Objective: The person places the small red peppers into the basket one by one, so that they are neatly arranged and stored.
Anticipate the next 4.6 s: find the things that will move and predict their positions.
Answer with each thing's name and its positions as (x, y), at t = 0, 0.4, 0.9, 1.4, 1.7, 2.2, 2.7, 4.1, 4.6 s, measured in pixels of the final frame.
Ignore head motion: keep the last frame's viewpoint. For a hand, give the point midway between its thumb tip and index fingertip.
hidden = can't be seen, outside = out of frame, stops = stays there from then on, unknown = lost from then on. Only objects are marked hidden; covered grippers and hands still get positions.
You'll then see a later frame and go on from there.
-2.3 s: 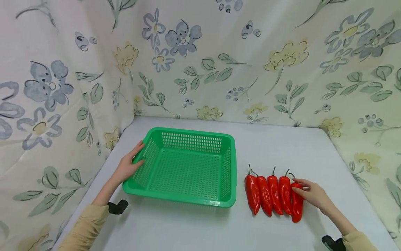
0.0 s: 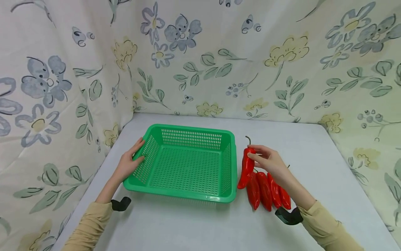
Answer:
small red pepper: (247, 168) (229, 166) (206, 166) (180, 167) (170, 166) (162, 167) (157, 169) stops
right hand: (250, 151) (232, 149) (210, 150) (186, 153) (175, 153) (165, 153) (159, 155) (163, 160) (165, 154)

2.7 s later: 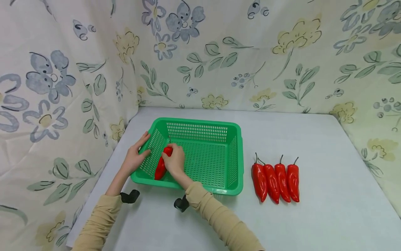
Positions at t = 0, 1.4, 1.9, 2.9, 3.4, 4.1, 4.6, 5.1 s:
right hand: (164, 149) (168, 154) (170, 148) (204, 140) (220, 138) (247, 136) (263, 136) (279, 139)

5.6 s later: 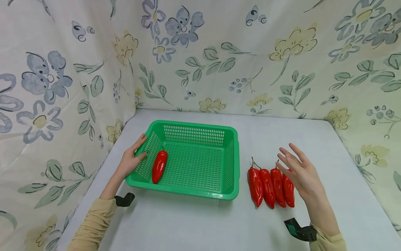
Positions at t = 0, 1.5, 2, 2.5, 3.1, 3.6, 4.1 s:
right hand: (288, 150) (303, 159) (295, 164) (291, 167) (287, 171) stops

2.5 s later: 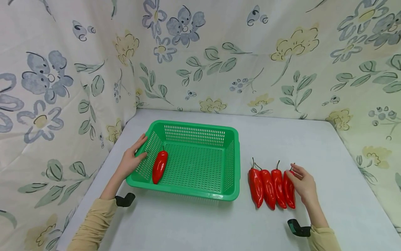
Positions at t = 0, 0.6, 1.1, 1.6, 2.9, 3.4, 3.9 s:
small red pepper: (289, 189) (289, 189) (289, 189) (290, 189) (293, 180) (285, 177) (271, 176)
right hand: (292, 168) (288, 172) (288, 174) (289, 173) (301, 164) (297, 159) (279, 157)

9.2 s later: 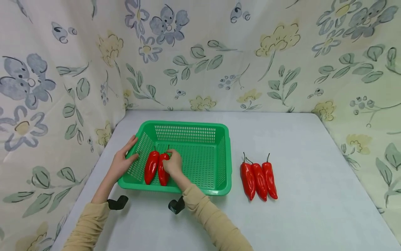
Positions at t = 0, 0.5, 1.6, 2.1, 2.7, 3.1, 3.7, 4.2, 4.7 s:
right hand: (165, 156) (167, 152) (195, 146) (219, 141) (251, 138) (268, 145) (267, 161) (266, 166) (266, 167)

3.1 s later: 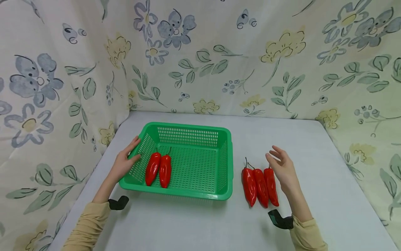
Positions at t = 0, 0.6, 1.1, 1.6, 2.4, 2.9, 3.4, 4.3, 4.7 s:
small red pepper: (271, 187) (271, 187) (271, 187) (272, 187) (275, 176) (273, 168) (256, 165) (218, 160) (199, 163)
right hand: (271, 150) (270, 166) (268, 172) (269, 172) (277, 159) (281, 150) (264, 144) (225, 142) (207, 145)

